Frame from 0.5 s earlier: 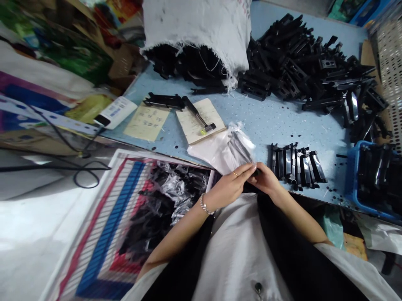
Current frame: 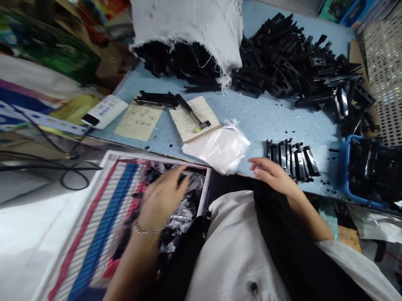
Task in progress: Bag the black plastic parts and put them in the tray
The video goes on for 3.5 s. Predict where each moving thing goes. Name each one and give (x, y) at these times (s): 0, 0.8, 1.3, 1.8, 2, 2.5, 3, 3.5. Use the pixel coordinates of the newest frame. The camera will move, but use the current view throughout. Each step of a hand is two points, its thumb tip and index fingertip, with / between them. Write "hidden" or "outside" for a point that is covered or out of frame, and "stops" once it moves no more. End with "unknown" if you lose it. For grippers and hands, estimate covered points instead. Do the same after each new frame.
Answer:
pair of black plastic parts: (272, 153) (263, 156) (261, 157) (248, 163) (249, 164) (183, 175) hidden hidden
pair of black plastic parts: (286, 158) (286, 158) (286, 158) (286, 158) (286, 158) (287, 152) (267, 153) (257, 137)
small clear plastic bag: (221, 149) (222, 146) (226, 148) (227, 148) (227, 147) (180, 175) hidden hidden
left hand: (187, 181)/(189, 172) (240, 155)/(239, 158) (231, 151)/(229, 150) (223, 152)/(231, 147) (229, 163)/(242, 151) (187, 180)/(188, 176) (203, 163)/(203, 160) (229, 151)/(229, 153)
right hand: (254, 172)/(249, 164) (270, 166)/(269, 158) (266, 168)/(256, 171) (256, 173)/(250, 175) (252, 170)/(250, 173) (275, 156)/(264, 150) (279, 152)/(273, 147) (256, 154)/(254, 157)

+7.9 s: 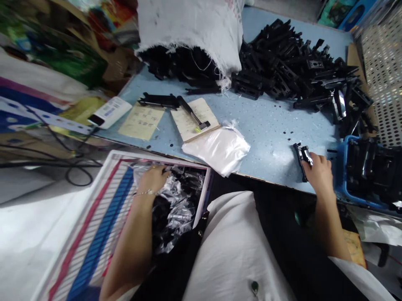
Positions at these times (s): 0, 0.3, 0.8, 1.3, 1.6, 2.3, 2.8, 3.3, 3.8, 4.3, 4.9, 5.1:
pair of black plastic parts: (303, 160) (298, 158) (253, 144) (252, 158) (247, 157) hidden hidden hidden hidden hidden hidden hidden
pair of black plastic parts: hidden hidden hidden hidden hidden hidden hidden (265, 102) (288, 104) (275, 153) (268, 148) (274, 149)
pair of black plastic parts: hidden hidden hidden hidden hidden hidden hidden (241, 97) (253, 104) stops
small clear plastic bag: (223, 150) (223, 150) (229, 151) (228, 147) (237, 150) hidden hidden hidden hidden hidden hidden hidden
left hand: (170, 171)/(169, 171) (178, 157)/(173, 151) (228, 151)/(229, 153) (224, 154)/(232, 140) (238, 172)/(252, 155) unknown
right hand: (301, 161)/(305, 154) (301, 166)/(302, 167) (256, 153)/(253, 153) (256, 166)/(256, 169) (249, 163)/(248, 169) (246, 169)/(243, 166) (264, 152)/(262, 150) (264, 154)/(259, 153) (285, 147)/(282, 141) (290, 144)/(290, 138) (263, 169)/(265, 171) (269, 160)/(265, 172)

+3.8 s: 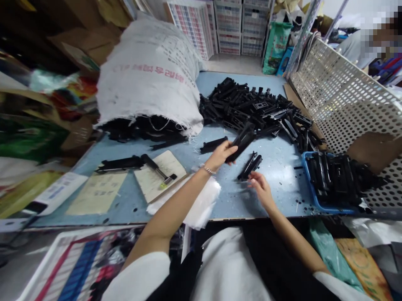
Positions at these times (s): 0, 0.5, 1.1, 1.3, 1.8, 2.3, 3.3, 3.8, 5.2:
pair of black plastic parts: (241, 143) (240, 190) (234, 187) (236, 190) (225, 178) (230, 191) (230, 200) (243, 191) (253, 190)
pair of black plastic parts: (250, 166) (250, 166) (250, 166) (250, 166) (250, 166) (249, 161) (223, 177) (230, 186) (248, 190)
pair of black plastic parts: (214, 145) (214, 145) (214, 145) (214, 145) (214, 145) (214, 145) (214, 145) (214, 145) (221, 175)
left hand: (237, 149)/(238, 150) (245, 190)/(248, 191) (234, 182)/(241, 186) (241, 198)/(229, 184) (232, 187)/(219, 176) (233, 185)/(226, 174) (225, 177)/(227, 174) (230, 184)/(227, 175) (217, 168)/(217, 162)
right hand: (252, 179)/(250, 171) (251, 179)/(252, 171) (233, 211)/(239, 209) (236, 199)/(238, 211) (233, 199)/(234, 211) (252, 166)/(249, 157) (230, 195)/(235, 197) (245, 176)/(240, 175) (225, 202)/(232, 195)

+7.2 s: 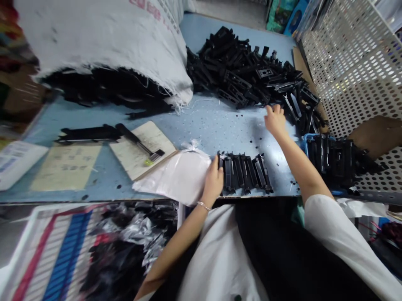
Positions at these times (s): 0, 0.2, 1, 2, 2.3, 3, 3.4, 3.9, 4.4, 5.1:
pair of black plastic parts: (226, 173) (232, 171) (232, 171) (232, 171) (232, 171) (232, 171) (232, 171) (232, 171) (235, 166) (200, 165)
pair of black plastic parts: (274, 102) (281, 104) (236, 169) (224, 177) (227, 189) (199, 160) (199, 191) (159, 205) hidden hidden
small clear plastic bag: hidden hidden hidden (183, 177) (183, 177) (182, 181) (181, 179) (157, 202) hidden hidden
left hand: (222, 166)/(219, 155) (226, 170)/(222, 156) (241, 160)/(240, 160) (226, 160)/(237, 174) (215, 179)/(218, 187) (181, 181)/(189, 178) (178, 189)/(182, 167) (173, 223)/(178, 208) unknown
right hand: (262, 115)/(263, 113) (275, 107)/(276, 106) (239, 147)/(241, 147) (255, 169)/(252, 156) (242, 189)/(236, 176) (209, 173)/(206, 174) (217, 190)/(209, 203) (205, 210)/(198, 197) (236, 176)/(242, 161) (210, 176)/(207, 172)

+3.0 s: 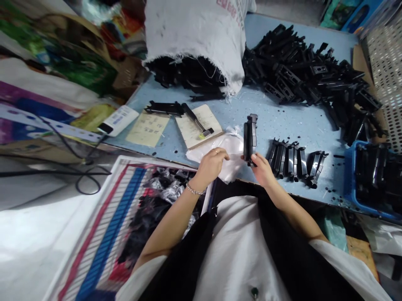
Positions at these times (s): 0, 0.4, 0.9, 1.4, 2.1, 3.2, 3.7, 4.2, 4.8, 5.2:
pair of black plastic parts: (287, 160) (287, 160) (287, 160) (287, 160) (287, 160) (287, 160) (287, 160) (283, 157) (260, 145) (255, 157)
pair of black plastic parts: (274, 156) (274, 156) (274, 156) (273, 156) (253, 143) (245, 163) (164, 181) (164, 182) hidden hidden
pair of black plastic parts: (250, 140) (240, 169) (209, 170) hidden hidden hidden hidden hidden hidden hidden
small clear plastic bag: (230, 156) (228, 154) (208, 168) hidden hidden hidden hidden hidden hidden hidden
small clear plastic bag: hidden hidden (226, 155) (226, 155) (230, 159) (240, 158) (149, 184) (161, 181) hidden hidden
left hand: (225, 158)/(230, 157) (221, 163)/(228, 146) (213, 190)/(218, 180) unknown
right hand: (253, 155)/(247, 156) (252, 174)/(243, 183) (243, 186)/(238, 174) (269, 167)/(277, 154) (254, 157)/(250, 154) (248, 175)/(245, 174) (268, 170)/(267, 163) (285, 168)/(288, 161) (259, 158)/(256, 157) (257, 173)/(253, 172)

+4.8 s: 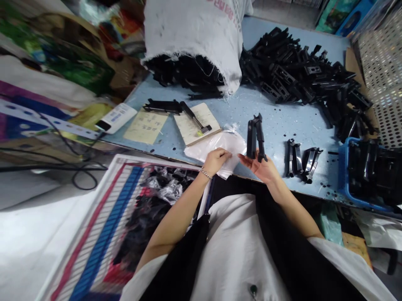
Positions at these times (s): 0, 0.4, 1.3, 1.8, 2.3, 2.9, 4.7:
pair of black plastic parts: (293, 158) (293, 158) (293, 158) (293, 158) (293, 157) (268, 142) hidden
pair of black plastic parts: (256, 138) (250, 150) (238, 162) (180, 165) hidden hidden hidden
small clear plastic bag: (229, 155) (228, 152) (238, 150) (179, 162) hidden hidden hidden
small clear plastic bag: hidden hidden hidden (223, 152) (223, 152) (228, 153) (160, 178)
left hand: (230, 155)/(229, 158) (220, 155)/(229, 148) (239, 187)/(243, 168) (200, 183)/(202, 179) unknown
right hand: (255, 153)/(252, 153) (254, 168)/(250, 167) (240, 174)/(235, 172) (250, 174)/(246, 166) (294, 167)/(300, 165) (266, 155)/(262, 156) (313, 157)/(303, 152)

